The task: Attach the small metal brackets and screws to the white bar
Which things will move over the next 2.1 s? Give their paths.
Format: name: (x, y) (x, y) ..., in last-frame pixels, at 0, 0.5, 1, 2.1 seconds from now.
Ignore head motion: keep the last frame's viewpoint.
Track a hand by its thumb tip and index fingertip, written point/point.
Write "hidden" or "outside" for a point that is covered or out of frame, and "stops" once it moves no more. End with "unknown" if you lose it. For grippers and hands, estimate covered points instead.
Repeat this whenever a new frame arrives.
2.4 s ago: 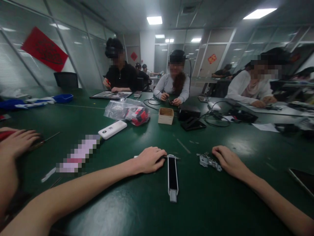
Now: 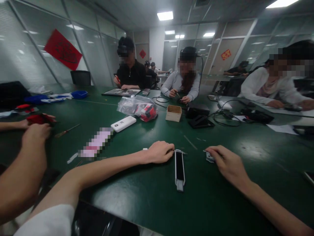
right hand: (208, 151)/(203, 152) (190, 151)/(184, 150) (191, 153)/(183, 150) (189, 154)/(185, 151)

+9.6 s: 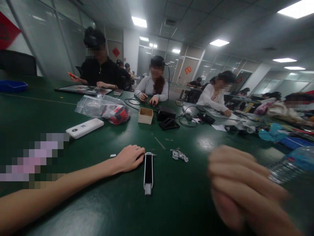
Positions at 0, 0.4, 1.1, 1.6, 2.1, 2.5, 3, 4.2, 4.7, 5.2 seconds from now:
left hand: (143, 156)/(142, 158) (144, 155)/(143, 157) (144, 155)/(142, 157) (143, 155)/(143, 157) (144, 156)/(142, 157) (144, 156)/(142, 157) (143, 156)/(142, 158) (143, 156)/(142, 157) (102, 131)/(85, 112) unknown
right hand: (184, 163)/(183, 167) (181, 148)/(179, 149) (181, 148)/(179, 149) (178, 146)/(179, 147) (159, 156)/(159, 158) (157, 157)/(158, 159) (157, 157)/(157, 159) (155, 158)/(155, 156) (157, 156)/(153, 153) (158, 155)/(155, 154)

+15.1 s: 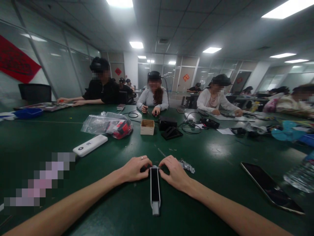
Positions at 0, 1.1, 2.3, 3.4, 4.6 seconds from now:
right hand: (161, 170)/(160, 168) (186, 156)/(182, 156) (183, 156)/(182, 157) (182, 154)/(184, 154) (181, 161)/(183, 163)

